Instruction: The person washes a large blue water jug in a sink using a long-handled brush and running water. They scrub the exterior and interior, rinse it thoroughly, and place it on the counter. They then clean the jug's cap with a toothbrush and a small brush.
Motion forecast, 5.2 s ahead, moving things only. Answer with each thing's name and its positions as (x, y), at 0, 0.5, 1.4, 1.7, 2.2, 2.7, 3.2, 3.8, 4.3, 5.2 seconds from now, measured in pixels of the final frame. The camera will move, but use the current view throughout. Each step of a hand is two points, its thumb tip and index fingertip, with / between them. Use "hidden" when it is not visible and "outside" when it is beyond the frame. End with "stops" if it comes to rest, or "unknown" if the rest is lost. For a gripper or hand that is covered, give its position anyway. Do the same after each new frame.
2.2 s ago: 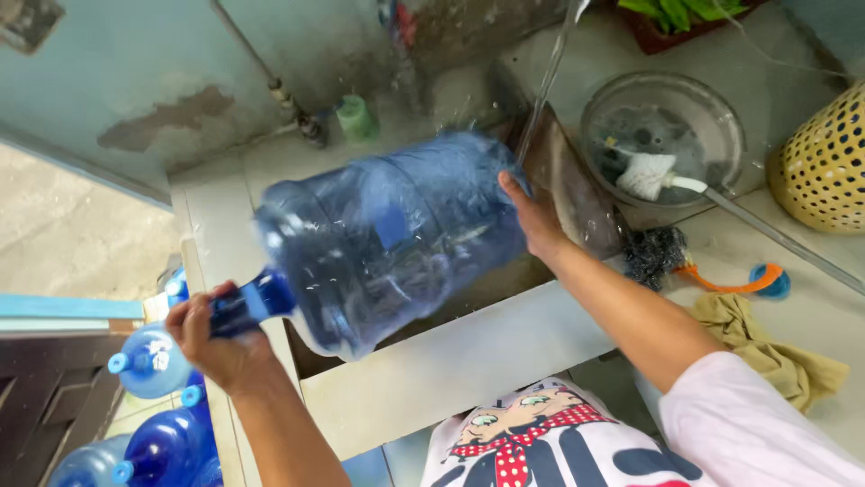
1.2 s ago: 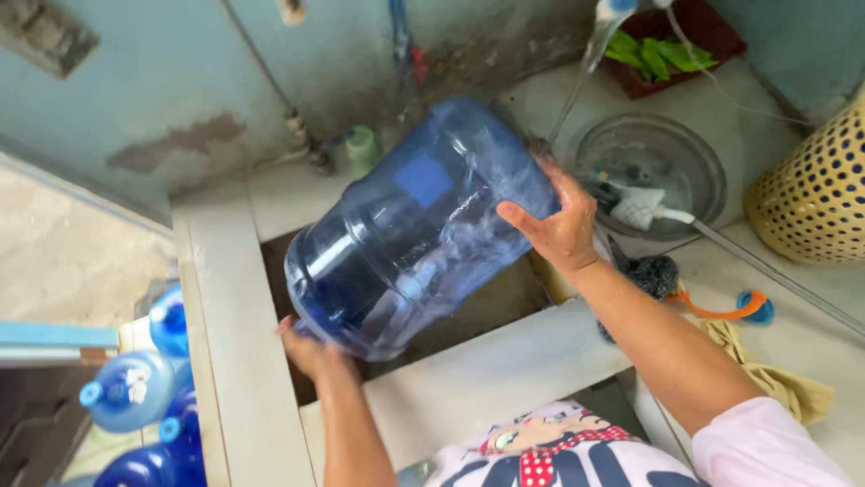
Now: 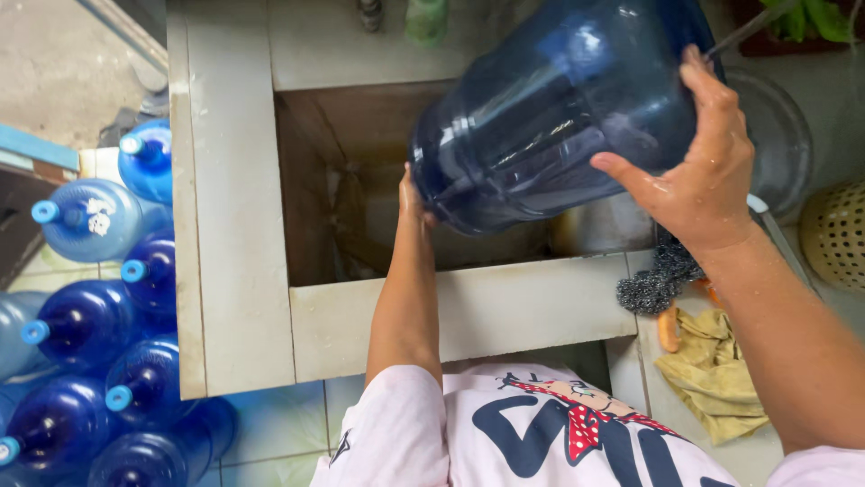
large blue water jug: (561, 119) (537, 142) (520, 153) (484, 159) (515, 181) (479, 175) (426, 196) (520, 192) (472, 202) (531, 193)
left hand: (406, 158)/(444, 157) (409, 163)/(436, 179) (450, 179)/(450, 187) (415, 183)/(415, 167) (336, 251)/(333, 228) (339, 253)/(344, 236) (354, 253)/(360, 238) (397, 230)/(406, 207) (492, 177)/(506, 153) (482, 171)/(488, 145)
right hand: (595, 164)/(682, 81) (555, 182)/(608, 113) (522, 198)/(535, 138) (502, 223)/(485, 167) (540, 220)/(577, 166) (495, 195)/(513, 139) (443, 205)/(434, 169) (474, 221)/(504, 163) (485, 263)/(488, 215) (472, 193)/(515, 155)

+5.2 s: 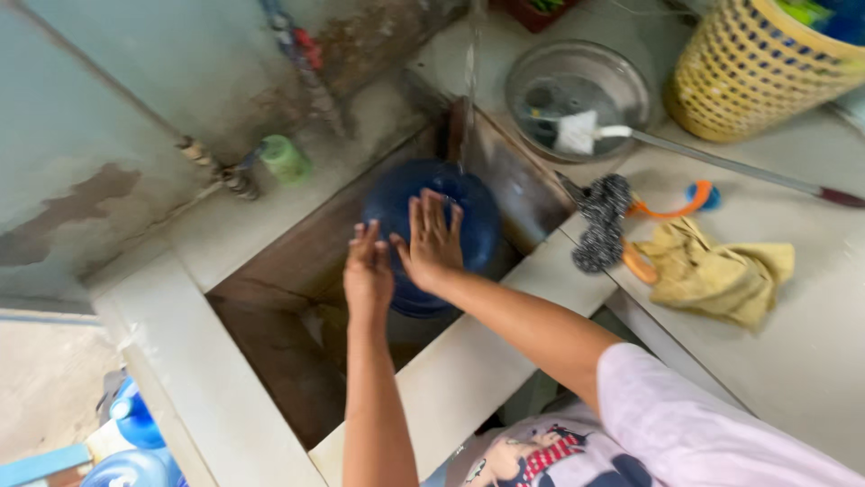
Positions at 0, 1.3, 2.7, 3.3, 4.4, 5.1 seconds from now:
large blue water jug: (430, 233) (415, 231) (415, 246) (369, 223) (282, 291) (238, 328)
left hand: (382, 243)/(373, 222) (366, 256)/(352, 238) (341, 280)/(346, 265) (285, 322)/(299, 292) (149, 394)/(198, 336) (81, 465)/(134, 377)
right hand: (385, 265)/(397, 215) (393, 272)/(400, 212) (451, 253)/(436, 204) (477, 181)/(434, 172) (383, 202)/(350, 190) (343, 227)/(304, 212)

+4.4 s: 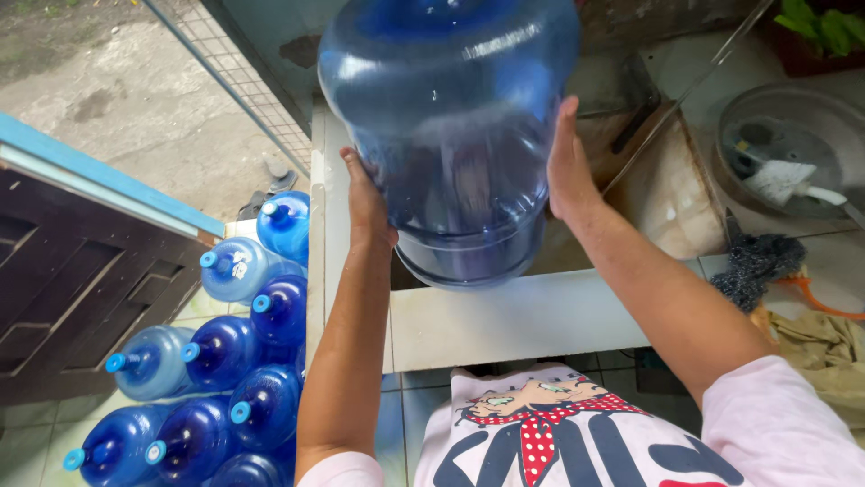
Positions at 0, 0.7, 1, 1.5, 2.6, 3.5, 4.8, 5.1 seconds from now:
large blue water jug: (453, 142) (411, 141) (406, 138) (395, 122) hidden hidden hidden hidden
left hand: (340, 150)/(375, 147) (294, 155)/(335, 138) (290, 158)/(322, 135) (314, 172)/(325, 151) outside outside outside outside
right hand: (578, 105)/(545, 102) (548, 91)/(509, 90) (552, 115)/(510, 104) (574, 135)/(537, 98) outside outside outside outside

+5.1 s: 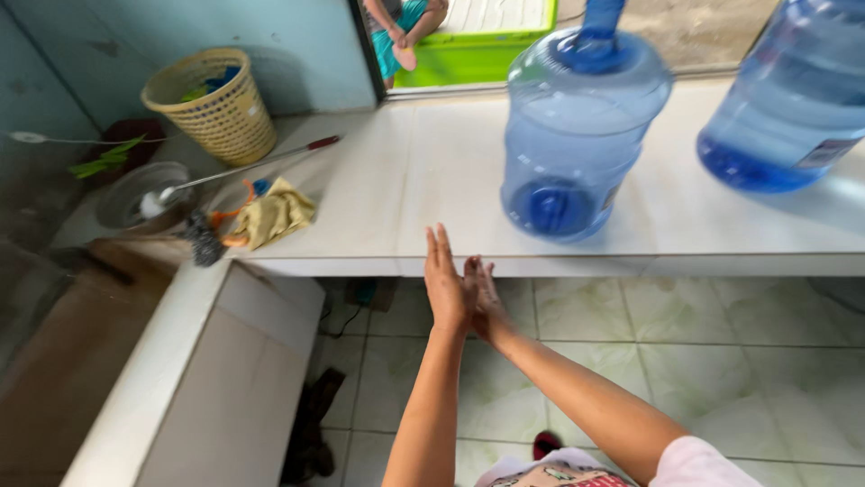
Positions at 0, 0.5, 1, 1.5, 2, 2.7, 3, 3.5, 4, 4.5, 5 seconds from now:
small blue jug cap: (261, 187) (261, 187) (261, 187) (229, 189) (200, 192) (230, 244) (151, 259) (134, 292) (92, 333) (79, 347) (97, 322)
white and green toothbrush: hidden hidden hidden (187, 210) (187, 210) (187, 210) (208, 220) (121, 272) (95, 288) (71, 305) (73, 285)
long-handled white brush: (241, 169) (241, 169) (241, 169) (241, 169) (241, 169) (267, 175) (242, 190) stops
left hand: (472, 261)/(437, 228) (285, 359)/(243, 347) (266, 279)/(256, 269) (331, 226)/(331, 220) (238, 230)/(239, 222) (252, 269)/(252, 272) (186, 287)/(178, 292) (145, 343)/(163, 318) (109, 393)/(127, 358) (92, 401)/(119, 375) (106, 365)/(137, 354)
right hand: (453, 301)/(471, 261) (293, 394)/(303, 343) (276, 315)/(272, 283) (335, 225)/(330, 221) (233, 205)/(227, 198) (252, 214)/(245, 215) (245, 232)/(244, 233) (180, 286)/(173, 290) (159, 309)/(145, 310) (144, 325)/(125, 328) (153, 310)/(137, 306)

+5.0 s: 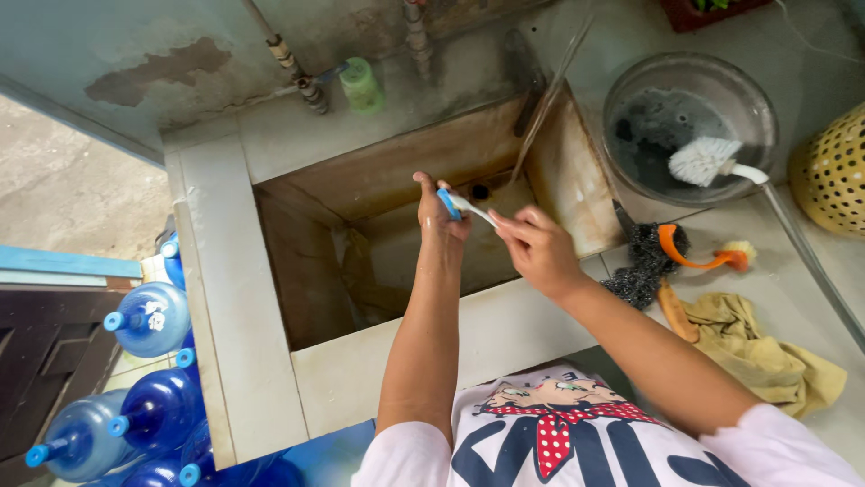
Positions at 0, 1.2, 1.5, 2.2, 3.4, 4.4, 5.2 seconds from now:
small blue jug cap: (449, 204) (507, 180) (524, 180) (521, 161) (505, 184) (483, 179) (475, 182)
white and green toothbrush: (480, 214) (520, 186) (554, 193) (612, 158) (527, 194) (512, 188) (502, 203)
left hand: (413, 171)/(441, 189) (458, 146)/(482, 177) (462, 141)/(494, 170) (495, 132)/(506, 151) (465, 148)/(495, 174) (469, 171)/(471, 169) (435, 168)/(466, 175)
right hand: (502, 233)/(494, 213) (540, 221)/(535, 198) (564, 221)/(562, 198) (627, 199)/(621, 177) (544, 202)/(542, 188) (529, 201)/(527, 191) (520, 208)/(519, 196)

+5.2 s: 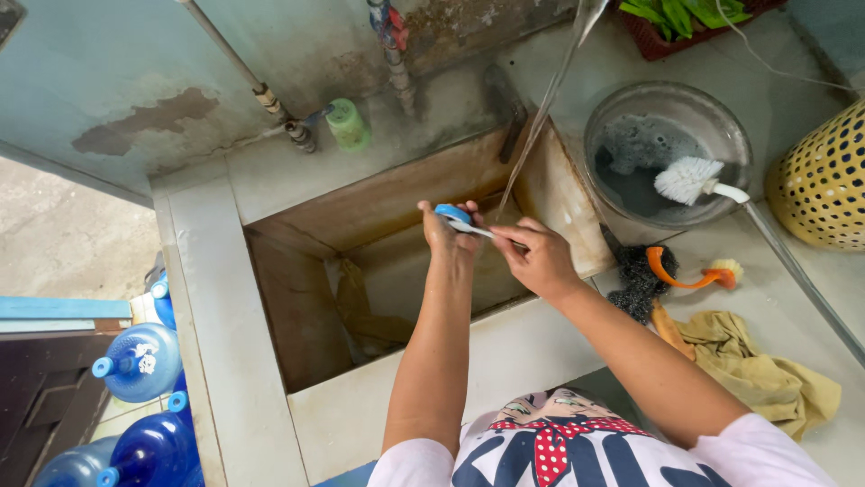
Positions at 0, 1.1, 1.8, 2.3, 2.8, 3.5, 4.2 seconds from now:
small blue jug cap: (453, 214) (552, 188) (541, 192) (446, 228) (433, 231) (415, 235) (412, 230)
white and green toothbrush: (481, 233) (633, 165) stops
small orange curved brush: (689, 283) (677, 277) (640, 192) (478, 238) (388, 216) (431, 234) (441, 217)
left hand: (415, 200)/(446, 205) (548, 159)/(548, 174) (543, 183)/(550, 169) (415, 206)/(442, 217) (401, 212)/(404, 211) (379, 216)/(409, 217) (381, 211)/(411, 214)
right hand: (497, 239)/(495, 227) (678, 266)/(680, 274) (661, 199)/(655, 185) (488, 240)/(487, 225) (419, 239)/(413, 226) (448, 248)/(440, 235) (452, 235)/(443, 225)

